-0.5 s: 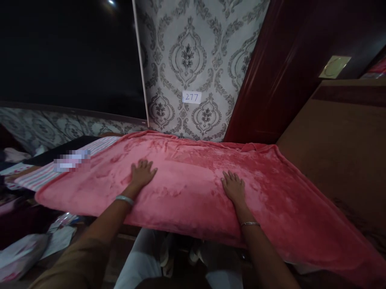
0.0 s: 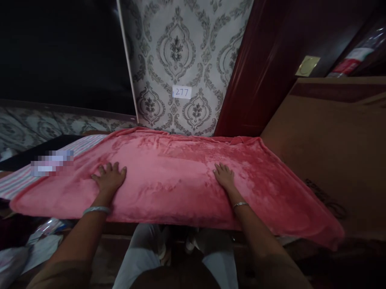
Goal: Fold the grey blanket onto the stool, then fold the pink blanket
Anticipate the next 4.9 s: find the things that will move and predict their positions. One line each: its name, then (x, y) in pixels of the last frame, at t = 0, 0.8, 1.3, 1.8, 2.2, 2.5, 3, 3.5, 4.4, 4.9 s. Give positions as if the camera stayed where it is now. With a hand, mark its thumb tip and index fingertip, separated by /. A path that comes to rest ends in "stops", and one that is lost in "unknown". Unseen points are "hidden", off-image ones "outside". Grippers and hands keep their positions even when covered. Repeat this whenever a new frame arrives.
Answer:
left hand: (125, 167)/(118, 163) (125, 166)/(118, 162) (124, 165)/(118, 162) (131, 165)/(125, 162) (203, 186)/(205, 177) (169, 167)/(169, 160) (130, 164)/(127, 161) (130, 164)/(127, 161) (130, 163)/(128, 160) (136, 162)/(132, 161)
right hand: (215, 170)/(216, 164) (196, 166)/(199, 161) (256, 179)/(260, 175) (219, 177)/(220, 169) (219, 177)/(220, 170) (219, 177)/(220, 169) (220, 177)/(220, 170) (191, 173)/(191, 164) (254, 180)/(259, 176) (255, 181)/(260, 177)

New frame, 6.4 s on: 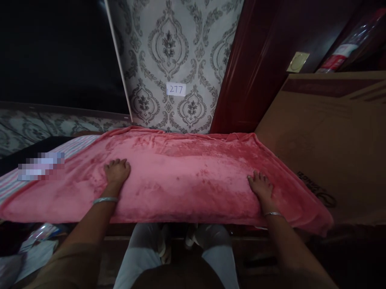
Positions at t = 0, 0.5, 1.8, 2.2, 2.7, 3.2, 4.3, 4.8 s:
left hand: (127, 164)/(126, 161) (126, 163)/(125, 162) (132, 163)/(127, 161) (159, 175)/(158, 166) stops
right hand: (251, 176)/(254, 172) (173, 181)/(172, 169) (252, 175)/(257, 172) (253, 176)/(257, 172) (223, 170)/(225, 163) (175, 176)/(175, 166) (175, 183)/(175, 171) (191, 170)/(193, 161)

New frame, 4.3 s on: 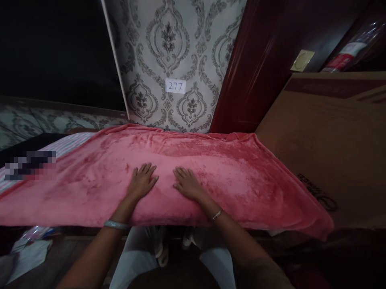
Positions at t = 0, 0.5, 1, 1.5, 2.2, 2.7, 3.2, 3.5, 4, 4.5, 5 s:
right hand: (173, 184)/(173, 171) (190, 171)/(192, 162) (175, 168)/(178, 160) (154, 184)/(153, 171) (167, 174)/(169, 163) (200, 163)/(200, 157) (244, 171)/(249, 168) (211, 171)/(213, 164) stops

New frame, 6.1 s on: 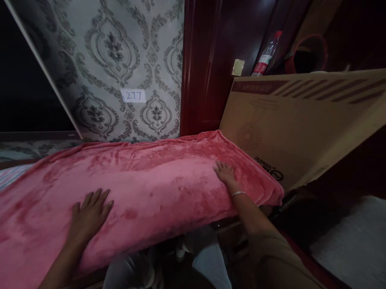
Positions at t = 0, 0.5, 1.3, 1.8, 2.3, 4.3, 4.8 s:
left hand: (107, 203)/(107, 192) (108, 203)/(107, 191) (109, 204)/(106, 192) (129, 204)/(128, 190) (106, 192)/(105, 184) unknown
right hand: (215, 168)/(216, 163) (230, 173)/(233, 168) (238, 179)/(241, 174) (179, 190)/(177, 180) (181, 191)/(178, 181) (180, 190)/(178, 181) (183, 193)/(180, 184)

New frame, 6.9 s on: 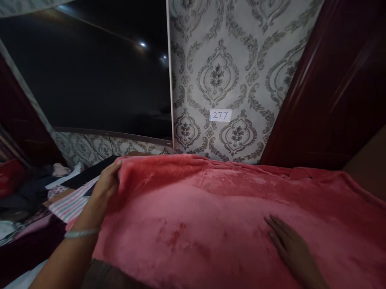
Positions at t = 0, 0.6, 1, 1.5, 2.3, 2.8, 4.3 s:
pink fleece blanket: hidden (237, 239) (243, 240) (242, 239) (245, 234) (257, 240) (254, 239)
right hand: (271, 233)/(265, 219) (272, 231)/(265, 219) (218, 237)/(211, 228) (185, 233)/(192, 240) (269, 261)/(272, 272) (273, 275)/(260, 259) (300, 247)/(319, 272)

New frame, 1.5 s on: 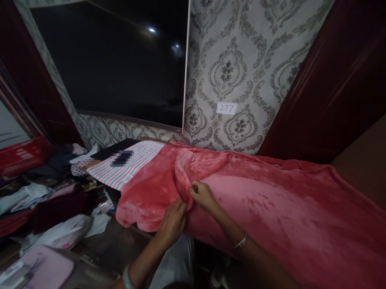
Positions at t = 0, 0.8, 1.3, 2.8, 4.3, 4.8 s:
pink fleece blanket: (232, 202) (234, 204) (241, 204) (238, 201) (242, 204) (234, 204)
right hand: (191, 189)/(195, 193) (247, 208)/(249, 217) (250, 219)/(243, 211) (267, 193)/(277, 209) (271, 183)/(274, 177) (243, 176)/(243, 165)

